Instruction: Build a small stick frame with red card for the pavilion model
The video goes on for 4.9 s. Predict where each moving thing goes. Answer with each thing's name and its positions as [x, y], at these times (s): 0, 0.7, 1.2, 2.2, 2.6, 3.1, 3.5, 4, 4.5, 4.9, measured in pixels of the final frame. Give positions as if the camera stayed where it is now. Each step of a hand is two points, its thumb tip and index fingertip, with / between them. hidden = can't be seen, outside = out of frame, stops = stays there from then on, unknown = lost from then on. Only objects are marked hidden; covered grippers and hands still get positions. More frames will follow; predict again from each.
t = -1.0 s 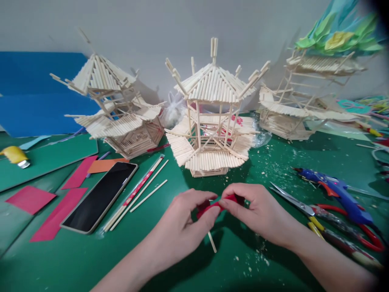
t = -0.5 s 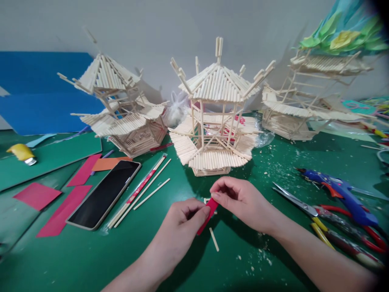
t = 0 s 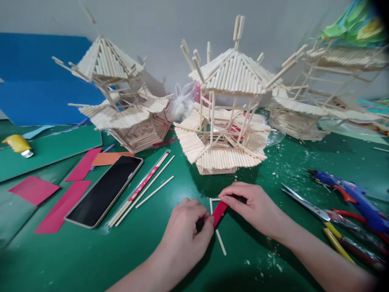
left hand: [211, 215]/[209, 233] [216, 220]/[212, 239] [214, 227]/[217, 227] [216, 233]/[224, 216] stops
right hand: [224, 198]/[218, 203] [214, 193]/[210, 198] [212, 196]/[209, 199] [223, 197]/[217, 201] [224, 197]/[218, 201] [227, 198]/[215, 200] [227, 198]/[215, 200] [226, 198]/[215, 199] [224, 198]/[214, 197] [222, 199]/[214, 200]

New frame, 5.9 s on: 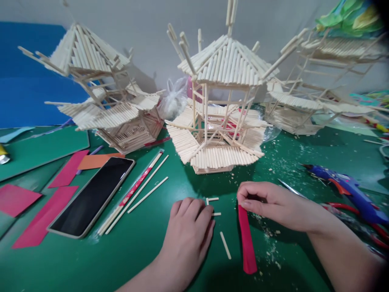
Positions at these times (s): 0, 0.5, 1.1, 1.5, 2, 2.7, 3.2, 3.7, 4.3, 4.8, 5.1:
folded red card strip: [247, 238] [247, 241] [239, 233] [225, 222] [209, 210] [209, 211] [203, 199] [203, 208] [203, 214] [202, 218] [201, 219]
left hand: [211, 220]/[215, 214] [209, 215]/[217, 215] [205, 207]/[213, 214] [209, 202]/[215, 209] [211, 209]/[209, 233] [212, 205]/[213, 219] [201, 197]/[203, 207] [205, 196]/[205, 208] [208, 198]/[204, 213] [211, 202]/[205, 217] [211, 203]/[205, 217]
right hand: [240, 204]/[248, 212] [245, 209]/[249, 219] [240, 205]/[242, 215] [235, 197]/[233, 204] [220, 205]/[217, 207] [217, 211]/[215, 213] [219, 203]/[211, 195] [211, 210]/[208, 202] [210, 216]/[211, 216] [209, 219]/[210, 221] [207, 221]/[209, 224]

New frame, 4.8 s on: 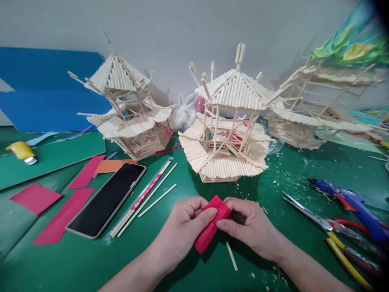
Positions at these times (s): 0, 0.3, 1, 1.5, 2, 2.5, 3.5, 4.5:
folded red card strip: [211, 224] [211, 224] [213, 224] [213, 224] [216, 238] [222, 223] [222, 224] [222, 235]
left hand: [220, 209]/[214, 223] [221, 209]/[214, 223] [225, 231]/[218, 232] [221, 224]/[222, 228] [222, 234]/[220, 248] [223, 233]/[224, 210] [212, 233]/[220, 237] [221, 226]/[216, 250]
right hand: [218, 225]/[219, 227] [217, 227]/[217, 230] [220, 228]/[219, 230] [225, 227]/[229, 230] [228, 245]/[229, 245] [231, 224]/[235, 229] [229, 224]/[234, 225] [228, 216]/[229, 231]

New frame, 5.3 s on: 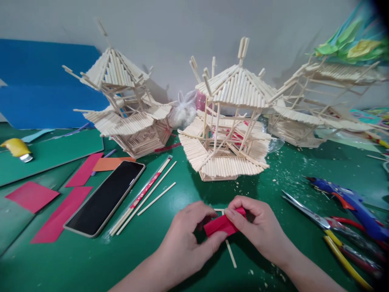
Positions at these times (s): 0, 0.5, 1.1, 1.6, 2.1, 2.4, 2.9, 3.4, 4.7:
folded red card strip: [224, 223] [222, 221] [220, 223] [227, 231] [224, 226] [222, 229] [222, 234] [220, 238] [222, 240]
left hand: [221, 229]/[219, 224] [213, 219]/[224, 216] [214, 212]/[225, 206] [216, 221]/[228, 213] [206, 214]/[221, 215] [210, 209]/[222, 203] [220, 217]/[219, 236] [224, 224]/[218, 242] [223, 223]/[217, 246]
right hand: [227, 211]/[231, 221] [226, 209]/[227, 222] [227, 215]/[216, 212] [235, 215]/[231, 215] [237, 214]/[233, 215] [235, 215]/[228, 226] [237, 220]/[224, 224] [222, 218]/[225, 231] [224, 222]/[225, 232]

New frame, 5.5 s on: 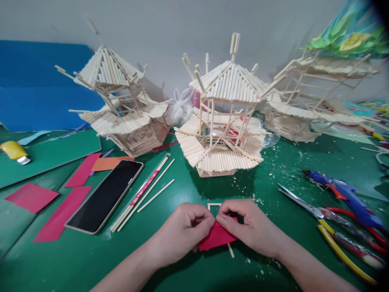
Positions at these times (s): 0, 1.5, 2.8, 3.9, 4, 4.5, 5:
folded red card strip: [217, 234] [214, 226] [213, 228] [230, 227] [232, 223] [215, 230] [207, 219]
left hand: [216, 219]/[211, 237] [211, 213]/[206, 228] [219, 219]/[211, 238] [215, 221]/[207, 241] [211, 215]/[207, 232] [217, 214]/[211, 230] [211, 205]/[206, 218]
right hand: [217, 218]/[224, 230] [227, 211]/[232, 222] [223, 208]/[231, 226] [237, 209]/[245, 221] [237, 206]/[246, 219] [236, 196]/[232, 212] [229, 220]/[221, 205]

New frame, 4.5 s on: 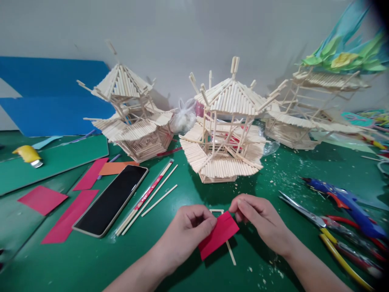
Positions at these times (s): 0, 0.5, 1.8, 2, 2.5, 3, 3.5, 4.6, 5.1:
folded red card strip: [218, 234] [210, 223] [217, 207] [218, 207] [216, 207] [214, 203] [212, 216] [214, 222] [214, 216]
left hand: [220, 218]/[214, 234] [213, 209]/[209, 222] [213, 215]/[213, 221] [212, 215]/[212, 221] [211, 212]/[208, 221] [209, 210]/[208, 220] [223, 221]/[219, 225] [219, 213]/[225, 230] [218, 213]/[223, 227]
right hand: [238, 201]/[234, 217] [230, 225]/[223, 210] [229, 211]/[230, 214] [227, 210]/[230, 215] [227, 206]/[241, 205] [224, 202]/[224, 210] [222, 216]/[223, 224] [220, 214]/[221, 221] [221, 211]/[219, 220]

